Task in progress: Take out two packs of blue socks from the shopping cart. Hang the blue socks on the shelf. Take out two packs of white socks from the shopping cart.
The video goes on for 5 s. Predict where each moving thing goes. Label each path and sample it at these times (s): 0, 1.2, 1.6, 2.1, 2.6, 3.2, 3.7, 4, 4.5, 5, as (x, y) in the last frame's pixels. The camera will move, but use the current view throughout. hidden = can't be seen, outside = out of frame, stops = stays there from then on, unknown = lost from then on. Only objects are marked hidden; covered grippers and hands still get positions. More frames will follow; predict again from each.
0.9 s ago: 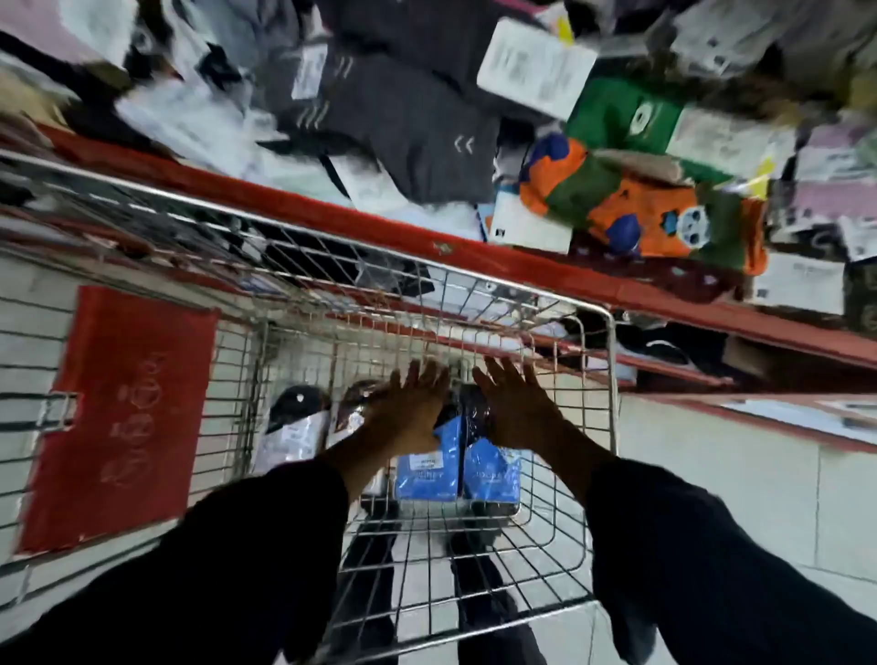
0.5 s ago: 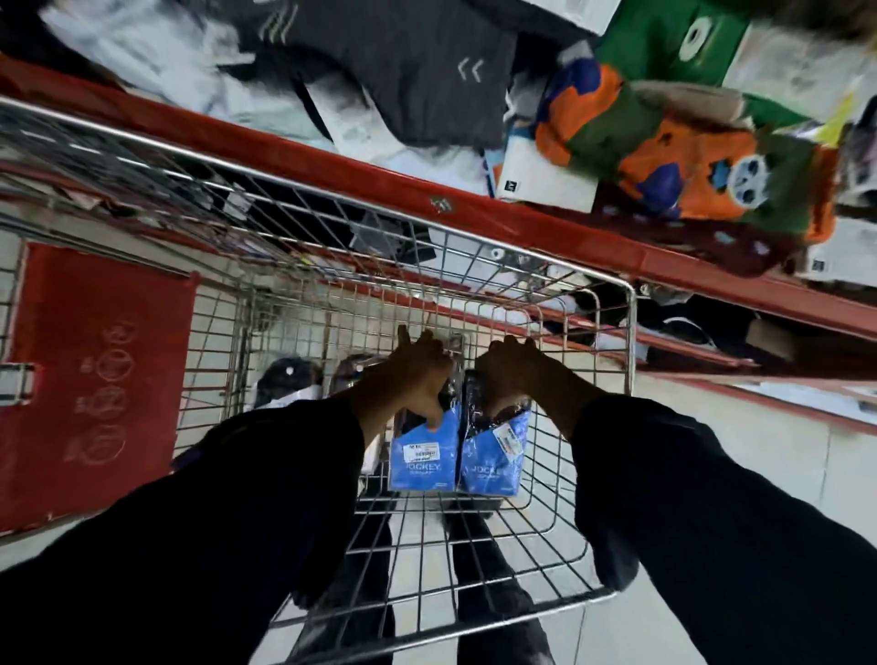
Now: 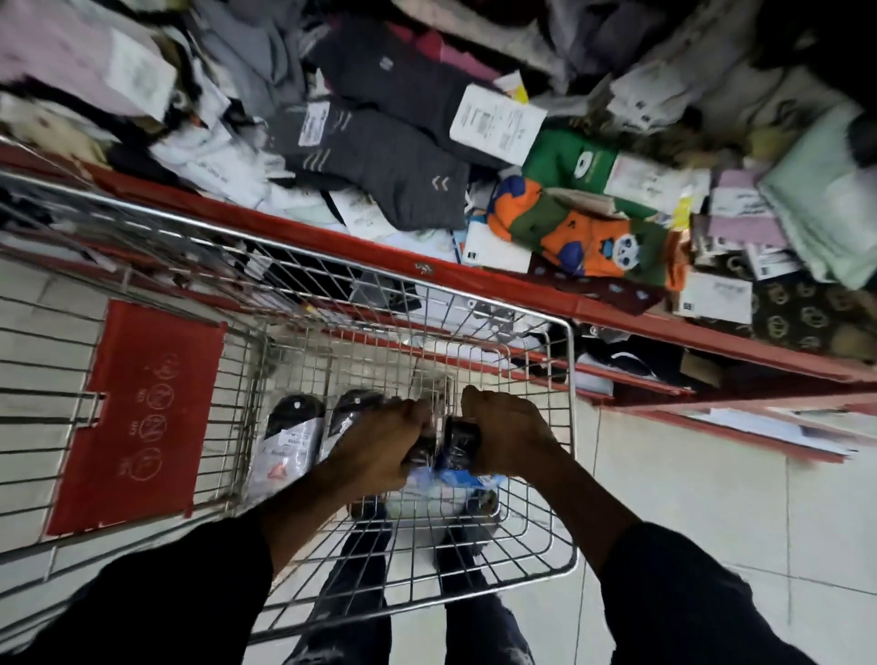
white Reebok sock pack: (285, 447) (285, 447) (285, 447) (285, 447) (285, 447) (285, 447) (285, 447) (285, 447) (274, 465) (228, 439)
white Reebok sock pack: (347, 418) (347, 418) (347, 418) (347, 418) (347, 418) (347, 418) (347, 418) (347, 418) (338, 453) (310, 413)

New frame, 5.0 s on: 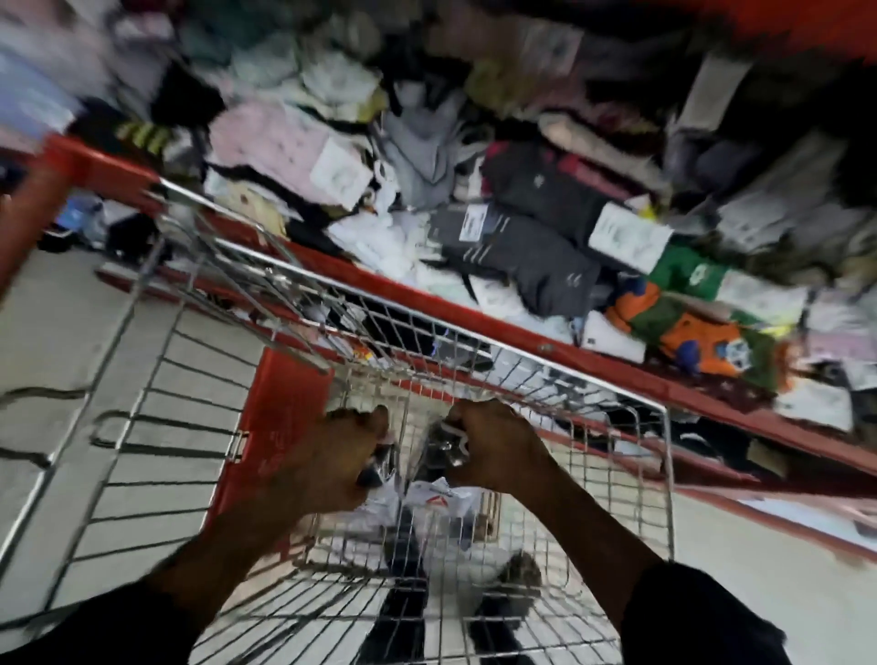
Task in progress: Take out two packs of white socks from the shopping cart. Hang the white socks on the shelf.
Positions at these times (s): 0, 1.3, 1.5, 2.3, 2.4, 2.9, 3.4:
white Reebok sock pack: (374, 491) hidden outside outside outside outside outside
white Reebok sock pack: (444, 473) hidden outside outside outside outside outside

